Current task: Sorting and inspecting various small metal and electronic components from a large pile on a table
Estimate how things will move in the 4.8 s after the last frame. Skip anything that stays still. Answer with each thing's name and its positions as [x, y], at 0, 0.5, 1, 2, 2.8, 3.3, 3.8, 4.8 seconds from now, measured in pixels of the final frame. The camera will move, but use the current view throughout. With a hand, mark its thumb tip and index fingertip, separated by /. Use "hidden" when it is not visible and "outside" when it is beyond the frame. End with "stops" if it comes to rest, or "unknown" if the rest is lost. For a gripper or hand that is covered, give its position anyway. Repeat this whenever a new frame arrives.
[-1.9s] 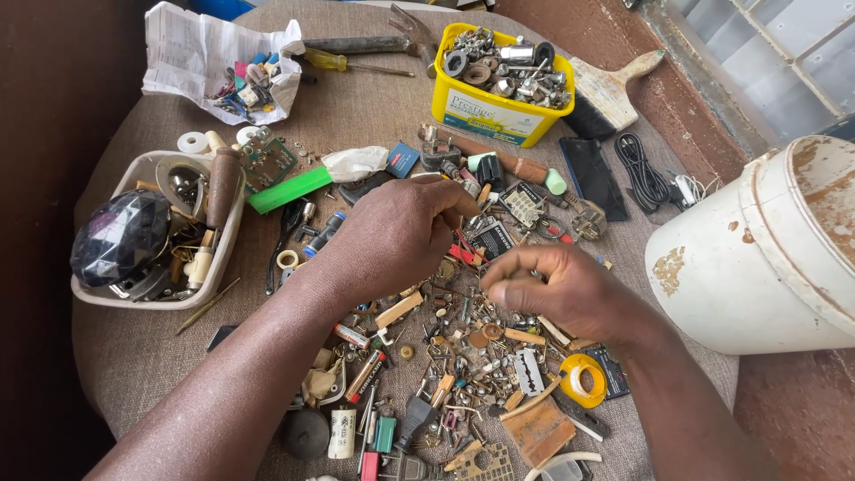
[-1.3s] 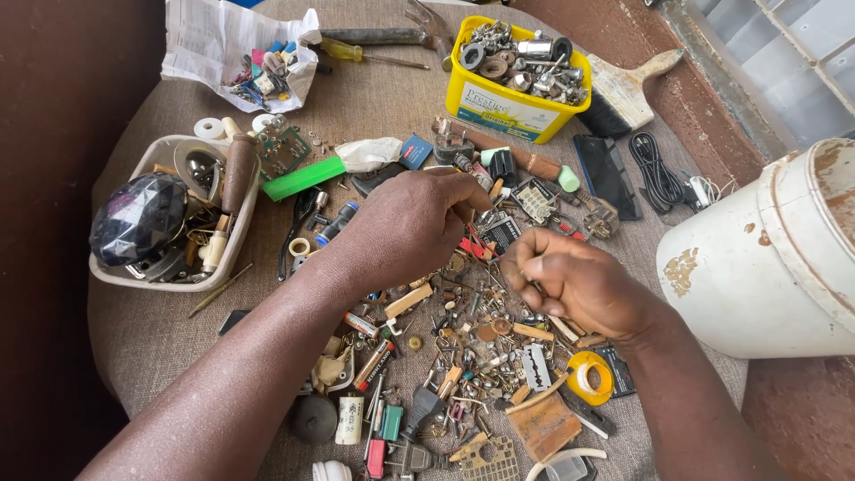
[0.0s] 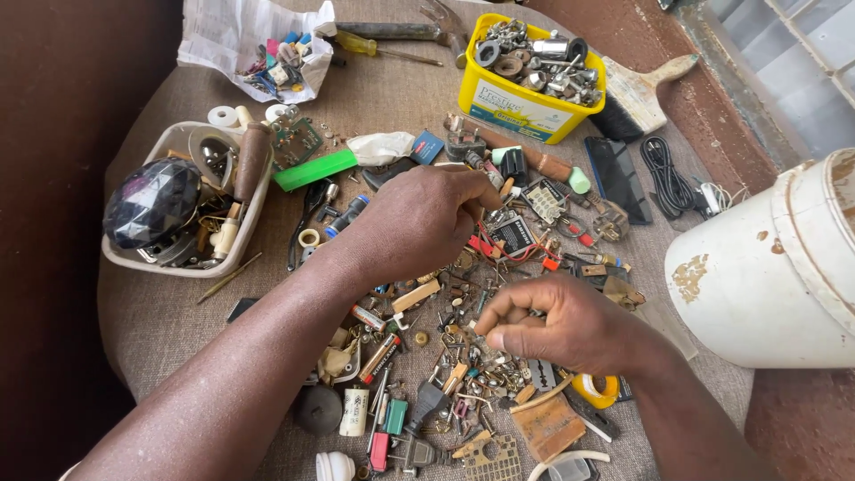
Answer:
bunch of small screws and bolts: [537, 314] [534, 301] hidden hidden [524, 282] [533, 282] [538, 279] [562, 288]
left hand: [460, 206]/[495, 207] [480, 335]/[476, 333] [440, 325]/[448, 343] [454, 282]/[456, 299] [510, 282]/[499, 274] [499, 259]/[490, 260] [498, 254]/[494, 242] [479, 255]/[481, 256]
right hand: [496, 339]/[484, 339] [505, 314]/[486, 317] [504, 304]/[488, 321] [484, 321]/[468, 313] [518, 266]/[500, 263] [527, 260]/[505, 256] [528, 247]/[500, 259] [544, 259]/[524, 252]

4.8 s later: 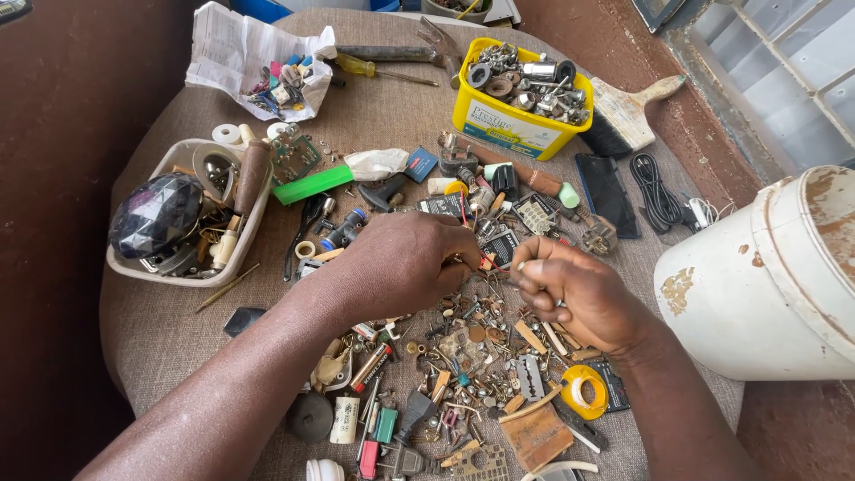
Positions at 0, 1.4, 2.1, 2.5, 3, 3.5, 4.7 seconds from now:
bunch of small screws and bolts: [550, 299] [534, 276] [531, 295] [526, 296] [525, 294] [549, 271] hidden
left hand: [468, 267]/[470, 267] [471, 272]/[466, 275] [434, 337]/[425, 334] [437, 319]/[421, 328] [436, 322]/[424, 329] [451, 308]/[454, 308] [446, 302]/[445, 310]
right hand: [533, 271]/[514, 265] [497, 281]/[485, 273] [518, 265]/[502, 290] [497, 296]/[477, 295] [497, 302]/[489, 303] [550, 242]/[520, 252] [492, 318]/[479, 310]

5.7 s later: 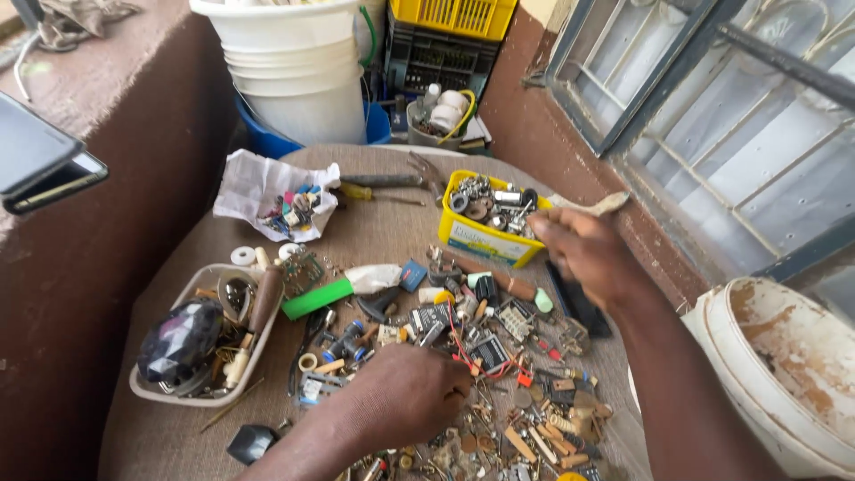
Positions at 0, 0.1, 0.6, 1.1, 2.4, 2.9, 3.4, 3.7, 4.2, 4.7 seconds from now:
left hand: [452, 393]/[442, 406] [452, 390]/[444, 404] [444, 374]/[449, 380] [441, 375]/[447, 380] [450, 371]/[459, 367] [461, 378]/[468, 374] [472, 389]/[483, 382] [474, 392]/[479, 388] [474, 396]/[480, 389] [506, 452]/[495, 450]
right hand: [538, 226]/[529, 229] [515, 189]/[512, 193] [478, 178]/[473, 180] [474, 184]/[465, 182] [517, 394]/[501, 387] [495, 387]/[492, 390] [541, 394]/[539, 398] [536, 401]/[529, 405] [523, 453]/[506, 445] [540, 398]/[530, 393]

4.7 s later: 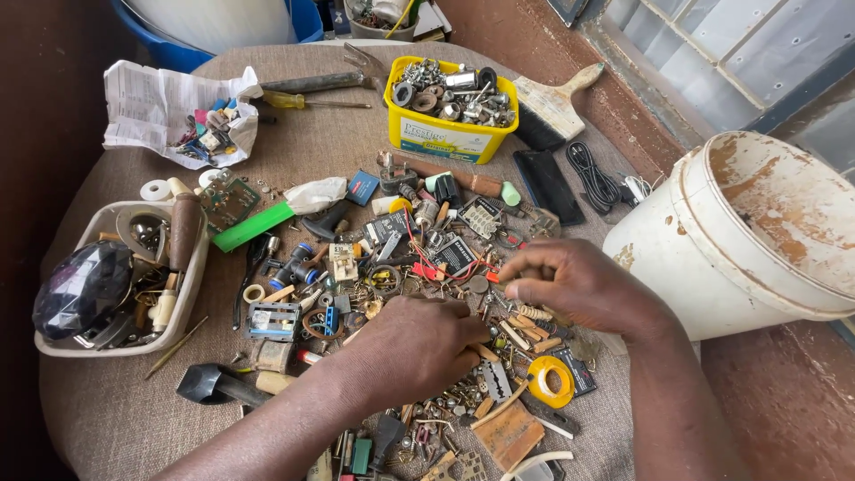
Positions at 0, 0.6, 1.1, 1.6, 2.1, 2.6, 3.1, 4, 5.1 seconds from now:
flat wooden clothespin half: [485, 353] [425, 291] [428, 283] [431, 275] [424, 280] stops
left hand: [475, 349]/[465, 348] [411, 291]/[409, 286] [422, 281]/[420, 270] [423, 282]/[423, 275] [426, 284]/[427, 281] stops
right hand: [507, 292]/[497, 289] [500, 314]/[487, 311] [486, 304]/[475, 309] [508, 252]/[486, 258] [481, 329]/[469, 326] [485, 314]/[473, 311] [482, 311]/[470, 313] [492, 328]/[483, 329] [460, 355]/[450, 353]

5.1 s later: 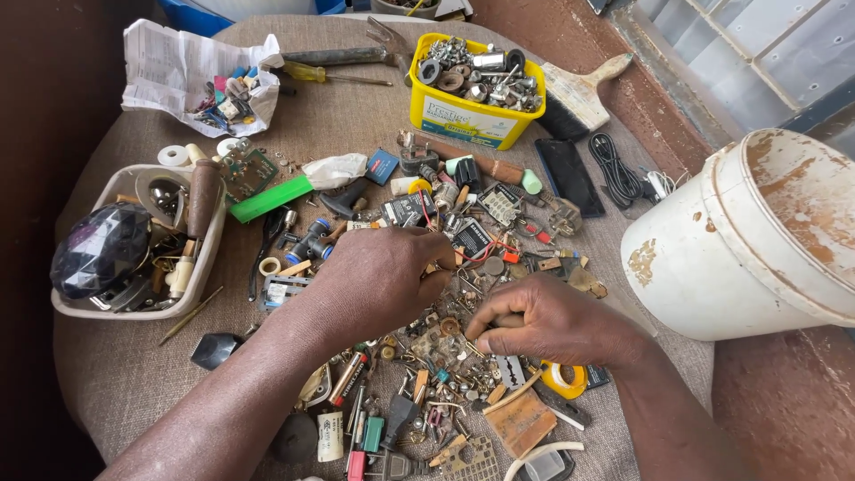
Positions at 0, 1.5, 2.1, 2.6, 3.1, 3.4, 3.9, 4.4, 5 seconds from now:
flat wooden clothespin half: [444, 263] hidden hidden hidden hidden hidden [426, 278] stops
bunch of small metal nuts and screws: hidden [529, 325] hidden hidden hidden hidden [535, 331] [509, 351] [511, 348]
left hand: [446, 272]/[446, 269] [458, 326]/[463, 320] [457, 299]/[484, 297] [456, 286]/[474, 283] [453, 284]/[471, 285] [449, 279]/[471, 276] [423, 237]/[448, 224] [423, 245]/[449, 227] [427, 244]/[452, 237]
right hand: [476, 341]/[465, 338] [502, 345]/[494, 340] [486, 378]/[485, 379] [528, 317]/[513, 342] [520, 325]/[502, 320] [519, 328]/[499, 328] [496, 344]/[489, 344] [472, 366]/[475, 374] [484, 360]/[480, 365]

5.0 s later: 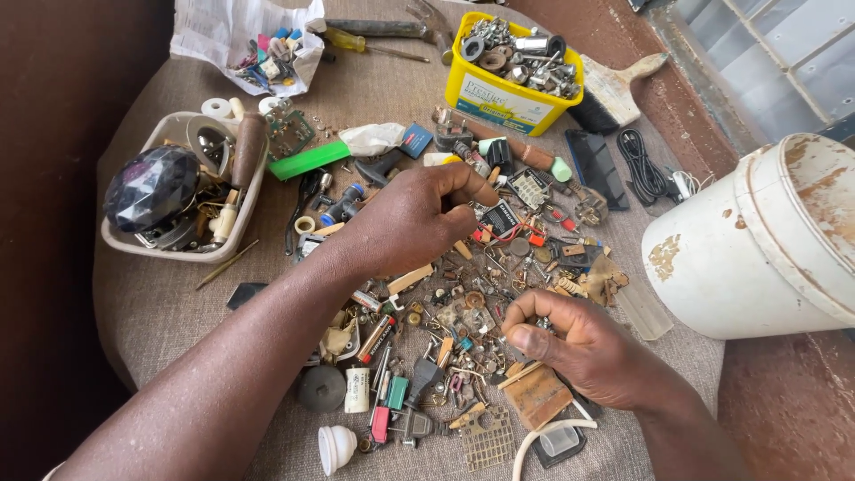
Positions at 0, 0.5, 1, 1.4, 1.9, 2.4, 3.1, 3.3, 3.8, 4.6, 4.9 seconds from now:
bunch of small metal nuts and screws: [540, 323] [533, 327] [526, 331] [528, 322] [521, 349] hidden hidden hidden [530, 322] [520, 353] [514, 369]
right hand: [513, 332]/[506, 338] [510, 330]/[497, 335] [491, 342]/[480, 344] [527, 303]/[521, 308] [474, 361]/[456, 364] [455, 383]/[445, 359] [479, 380]/[487, 375] [484, 382]/[461, 369] [544, 317]/[519, 282] [496, 346]/[502, 358] [462, 394]/[454, 381]

